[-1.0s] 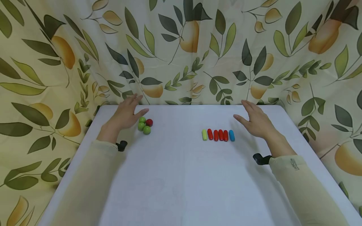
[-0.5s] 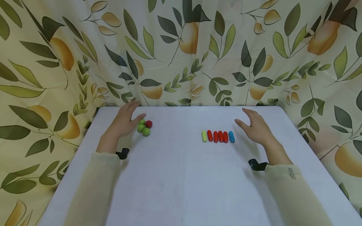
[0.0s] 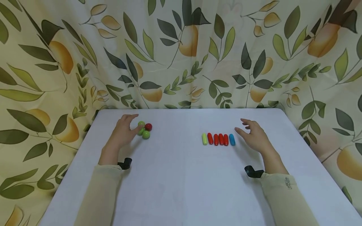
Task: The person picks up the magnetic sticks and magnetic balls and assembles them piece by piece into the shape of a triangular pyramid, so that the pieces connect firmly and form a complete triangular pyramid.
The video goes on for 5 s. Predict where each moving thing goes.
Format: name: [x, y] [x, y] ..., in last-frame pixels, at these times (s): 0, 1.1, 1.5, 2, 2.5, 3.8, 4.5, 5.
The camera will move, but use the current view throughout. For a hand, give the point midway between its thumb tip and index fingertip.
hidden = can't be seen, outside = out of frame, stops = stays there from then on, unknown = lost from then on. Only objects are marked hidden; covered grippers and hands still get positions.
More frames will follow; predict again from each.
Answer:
green magnetic ball: [146, 135] [147, 134] [148, 133] [149, 135] [150, 135] [157, 134] [164, 135] [169, 137]
blue magnetic stick: [232, 139] [232, 139] [232, 140] [233, 139] [233, 139] [230, 130] [220, 132] [217, 133]
left hand: [147, 120] [154, 133] [154, 133] [155, 135] [156, 136] [164, 134] [171, 135] [177, 137]
right hand: [244, 124] [238, 135] [236, 135] [238, 137] [239, 139] [235, 129] [226, 132] [223, 133]

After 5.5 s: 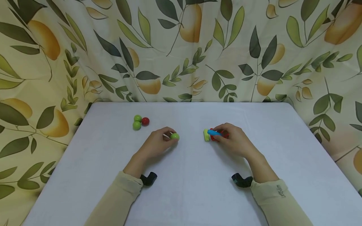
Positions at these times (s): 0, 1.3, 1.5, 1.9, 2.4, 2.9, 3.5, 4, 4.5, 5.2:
green magnetic ball: [175, 137] [185, 143] stops
blue magnetic stick: [214, 133] [200, 144] [199, 146] [198, 147] [196, 150] [194, 152] [193, 155] stops
left hand: [183, 138] [193, 144] [194, 145] [196, 146] [195, 147] [194, 144] stops
right hand: [220, 134] [206, 145] [205, 146] [205, 149] [202, 152] [208, 144] [229, 129] [236, 129] [236, 132] [238, 134]

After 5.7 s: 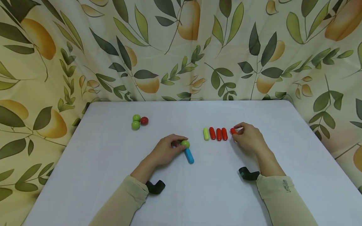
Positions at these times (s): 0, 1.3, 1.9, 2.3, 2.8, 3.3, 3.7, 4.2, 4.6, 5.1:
red magnetic stick: [233, 132] [209, 139] [199, 148] [198, 149] [197, 149] [196, 149] [197, 150] [196, 148] [196, 145] [196, 144]
right hand: [240, 132] [214, 141] [205, 149] [204, 149] [203, 150] [202, 150] [204, 150] [206, 146] [211, 141] [216, 138]

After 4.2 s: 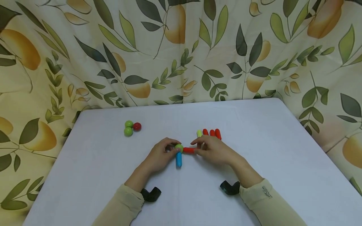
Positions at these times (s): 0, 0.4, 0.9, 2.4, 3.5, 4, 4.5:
blue magnetic stick: [179, 160] [181, 158] [180, 158] [184, 153] [185, 144] [187, 141] [188, 142]
red magnetic stick: [189, 151] [190, 147] [189, 146] [183, 139] [179, 134] [176, 135] [173, 143]
right hand: [199, 148] [204, 142] [208, 139] [199, 148] [193, 155] [189, 152] [189, 151]

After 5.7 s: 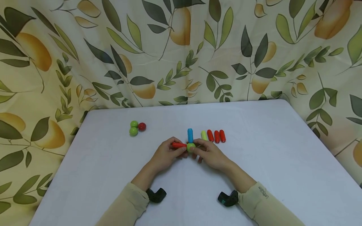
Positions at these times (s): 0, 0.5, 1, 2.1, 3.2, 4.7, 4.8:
green magnetic ball: [134, 131] [134, 131] [134, 131] [134, 131] [133, 133] [158, 136] [161, 138]
left hand: [192, 148] [191, 146] [186, 142] [140, 125] [140, 131] [166, 133] [168, 136]

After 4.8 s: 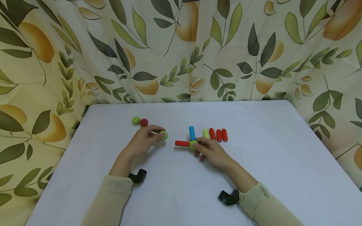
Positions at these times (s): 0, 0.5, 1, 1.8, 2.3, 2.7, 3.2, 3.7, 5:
green magnetic ball: [193, 145] [193, 145] [193, 146] [193, 146] [193, 147] [193, 149] [191, 153] [189, 157] [179, 163]
blue magnetic stick: [192, 133] [192, 133] [191, 133] [190, 135] [190, 136] [190, 137] [191, 141] [191, 144] [188, 153]
red magnetic stick: [182, 144] [181, 143] [181, 143] [182, 146] [182, 147] [181, 148] [180, 149] [179, 150] [174, 152]
green magnetic ball: [163, 136] [168, 140] [170, 143] [171, 147] [171, 148] [171, 148] [170, 146] [169, 144] [169, 142]
left hand: [171, 133] [176, 138] [177, 140] [178, 145] [178, 147] [179, 146] [178, 143] [178, 144] [176, 141]
right hand: [198, 144] [198, 143] [198, 143] [199, 142] [199, 145] [199, 146] [197, 142] [197, 144] [210, 135]

